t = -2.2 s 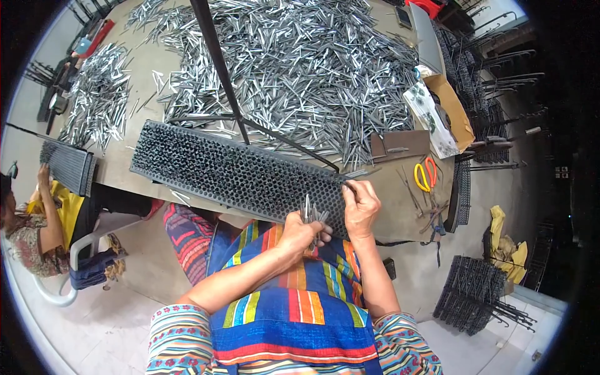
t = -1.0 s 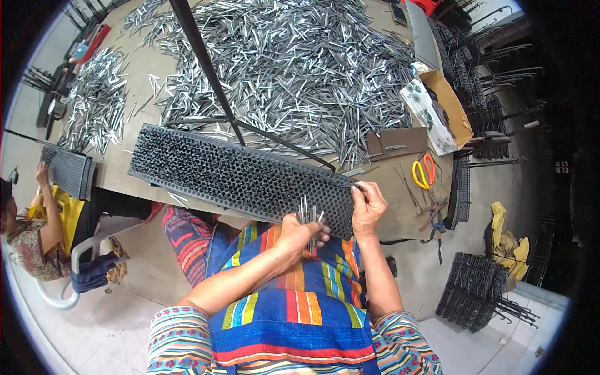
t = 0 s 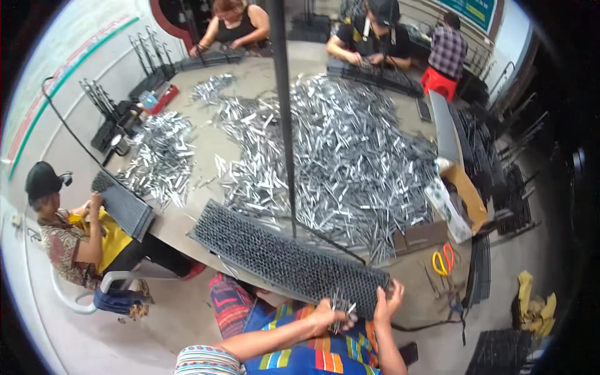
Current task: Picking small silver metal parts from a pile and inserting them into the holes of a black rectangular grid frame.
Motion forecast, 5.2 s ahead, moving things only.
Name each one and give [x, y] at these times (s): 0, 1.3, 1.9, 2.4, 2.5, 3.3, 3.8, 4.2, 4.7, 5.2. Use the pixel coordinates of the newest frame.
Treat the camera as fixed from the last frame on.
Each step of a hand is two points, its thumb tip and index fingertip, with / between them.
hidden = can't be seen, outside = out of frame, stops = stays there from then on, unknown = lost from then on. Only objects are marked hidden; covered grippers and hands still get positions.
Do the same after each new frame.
bunch of silver metal parts: [340, 308] [339, 308] [335, 305] [335, 307] [335, 307] [331, 298] [333, 295] stops
thin silver metal part: hidden hidden [354, 313] [346, 308] [345, 312] [362, 283] [360, 262] [361, 262] [357, 261] [352, 260]
left hand: [348, 319]/[353, 313] [349, 316]/[352, 314] [342, 315]/[346, 312] [342, 318]/[346, 314] [343, 318]/[347, 315] [340, 306]/[343, 303] [343, 303]/[345, 301] stops
right hand: [382, 287]/[389, 280] [353, 310]/[351, 308] [362, 301]/[364, 298] [345, 310]/[347, 307] [347, 310]/[348, 307] [365, 283]/[364, 282] [359, 264]/[360, 261] [360, 265]/[360, 262] [358, 265]/[358, 261] [354, 264]/[355, 260]

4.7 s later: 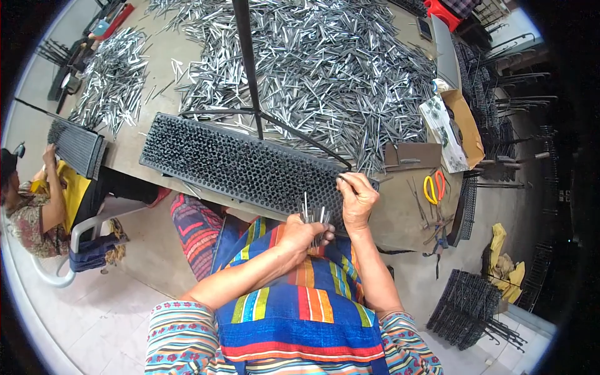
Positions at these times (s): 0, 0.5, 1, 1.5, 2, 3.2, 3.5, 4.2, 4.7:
thin silver metal part: hidden hidden hidden [329, 217] [330, 216] [355, 194] [359, 178] [355, 175] [352, 174]
right hand: [341, 180]/[342, 176] [337, 180]/[338, 175] [330, 213]/[329, 213] [332, 212]/[332, 211] [333, 212]/[334, 211] [362, 190]/[363, 186] [358, 180]/[359, 177] [356, 178]/[358, 173] [354, 177]/[355, 172]

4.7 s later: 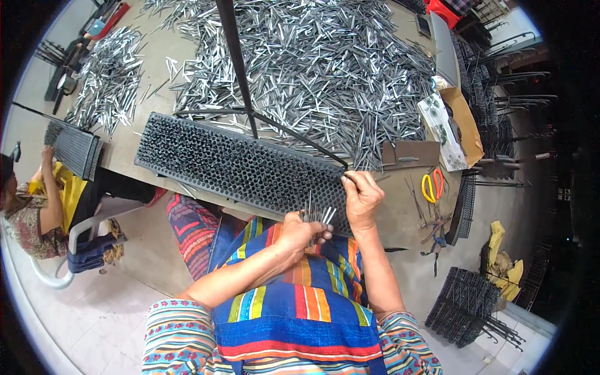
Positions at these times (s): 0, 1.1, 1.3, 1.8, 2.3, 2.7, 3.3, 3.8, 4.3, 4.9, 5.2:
bunch of silver metal parts: [318, 217] [310, 222] [307, 227] [318, 227] [317, 229] [312, 244] [318, 225] [321, 225] [325, 225] [327, 220] [328, 218]
thin silver metal part: hidden [332, 228] [337, 224] [330, 225] [330, 228] [376, 201] [375, 186] [374, 186] [368, 187] hidden hidden
thin silver metal part: hidden hidden hidden hidden hidden hidden hidden hidden hidden [347, 215] [361, 209]
left hand: [324, 227]/[326, 222] [324, 226]/[326, 225] [319, 229]/[321, 227] [327, 233]/[328, 231] [326, 231]/[328, 232] [319, 254]/[322, 249] [326, 237]/[328, 231] [330, 233]/[331, 228] [333, 232]/[336, 228] [339, 227]/[341, 222] [340, 228]/[343, 222]
right hand: [348, 178]/[349, 172] [341, 218]/[340, 218] [347, 212]/[346, 213] [330, 222]/[333, 226] [331, 225]/[332, 227] [374, 203]/[374, 200] [375, 188]/[375, 184] [374, 188]/[375, 186] [370, 189]/[372, 185] [362, 199]/[363, 195] [369, 205]/[373, 201]

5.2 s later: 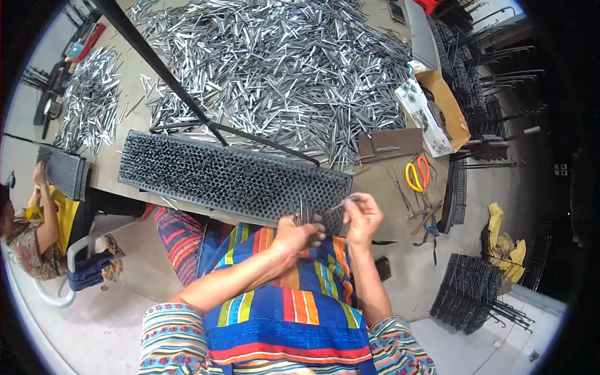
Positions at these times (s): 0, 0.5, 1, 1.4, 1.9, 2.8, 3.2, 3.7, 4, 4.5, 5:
bunch of silver metal parts: [306, 217] [308, 217] [302, 217] [299, 216] [298, 213] [303, 217] [302, 222] [297, 237] [296, 226] [301, 216] [298, 218]
thin silver metal part: [338, 205] [349, 185] hidden hidden hidden hidden hidden hidden hidden hidden hidden
thin silver metal part: hidden hidden [324, 214] [327, 178] [320, 182] hidden hidden hidden hidden hidden hidden
thin silver metal part: hidden hidden hidden hidden hidden [318, 212] [339, 183] [332, 182] [330, 183] hidden hidden
left hand: [318, 227]/[321, 221] [318, 226]/[320, 220] [315, 227]/[317, 222] [309, 224]/[312, 218] [309, 220]/[311, 216] [314, 224]/[317, 220] [309, 233]/[314, 228] [304, 248]/[307, 241] [304, 233]/[307, 228] [314, 224]/[317, 221] [313, 224]/[316, 220]
right hand: [346, 201]/[349, 197] [351, 190]/[353, 186] [329, 206]/[330, 206] [329, 181]/[331, 178] [323, 185]/[324, 179] [320, 206]/[321, 205] [337, 187]/[339, 182] [333, 185]/[335, 181] [332, 186]/[333, 182] [318, 215]/[318, 215] [318, 214]/[318, 214]

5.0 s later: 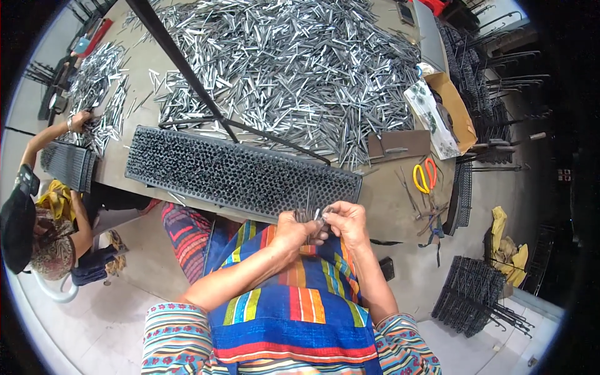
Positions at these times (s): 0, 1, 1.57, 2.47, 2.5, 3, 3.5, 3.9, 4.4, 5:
thin silver metal part: [317, 215] [361, 195] [353, 191] [348, 181] [347, 181] [346, 187] hidden hidden hidden hidden
thin silver metal part: hidden hidden hidden hidden hidden hidden [369, 193] [355, 186] [348, 183] [346, 184]
right hand: [326, 212]/[326, 212] [359, 196]/[359, 196] [356, 193]/[356, 189] [351, 185]/[351, 180] [351, 185]/[351, 181] [347, 192]/[347, 187] [364, 194]/[366, 191] [354, 192]/[357, 186] [350, 187]/[352, 182] [348, 187]/[349, 184]

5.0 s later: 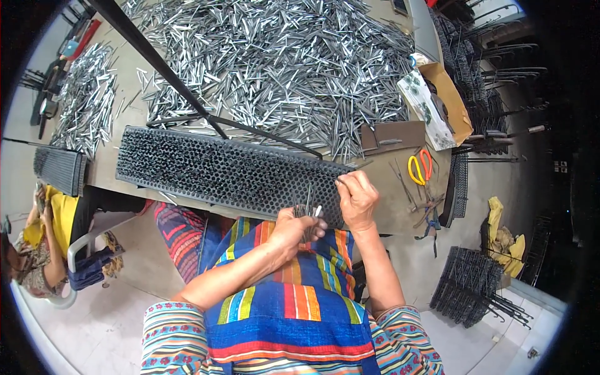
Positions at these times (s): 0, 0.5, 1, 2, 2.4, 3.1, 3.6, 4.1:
bunch of silver metal parts: [308, 213] [314, 221] [319, 231] [288, 214] [284, 210] [285, 208] [288, 206] [289, 205]
thin silver metal part: hidden [320, 204] [351, 198] [308, 167] [294, 169] hidden hidden hidden
thin silver metal part: hidden hidden hidden hidden hidden [316, 169] [301, 168] [303, 168]
left hand: [315, 220]/[320, 217] [320, 228]/[326, 223] [324, 238]/[329, 236] [298, 219]/[300, 215] [297, 217]/[299, 214] [298, 215]/[301, 211] [301, 212]/[302, 208] [302, 211]/[302, 206]
right hand: [341, 181]/[342, 178] [330, 199]/[330, 193] [358, 196]/[357, 193] [311, 170]/[313, 167] [299, 176]/[298, 170] [317, 172]/[319, 171] [307, 177]/[304, 168] [310, 178]/[304, 170]

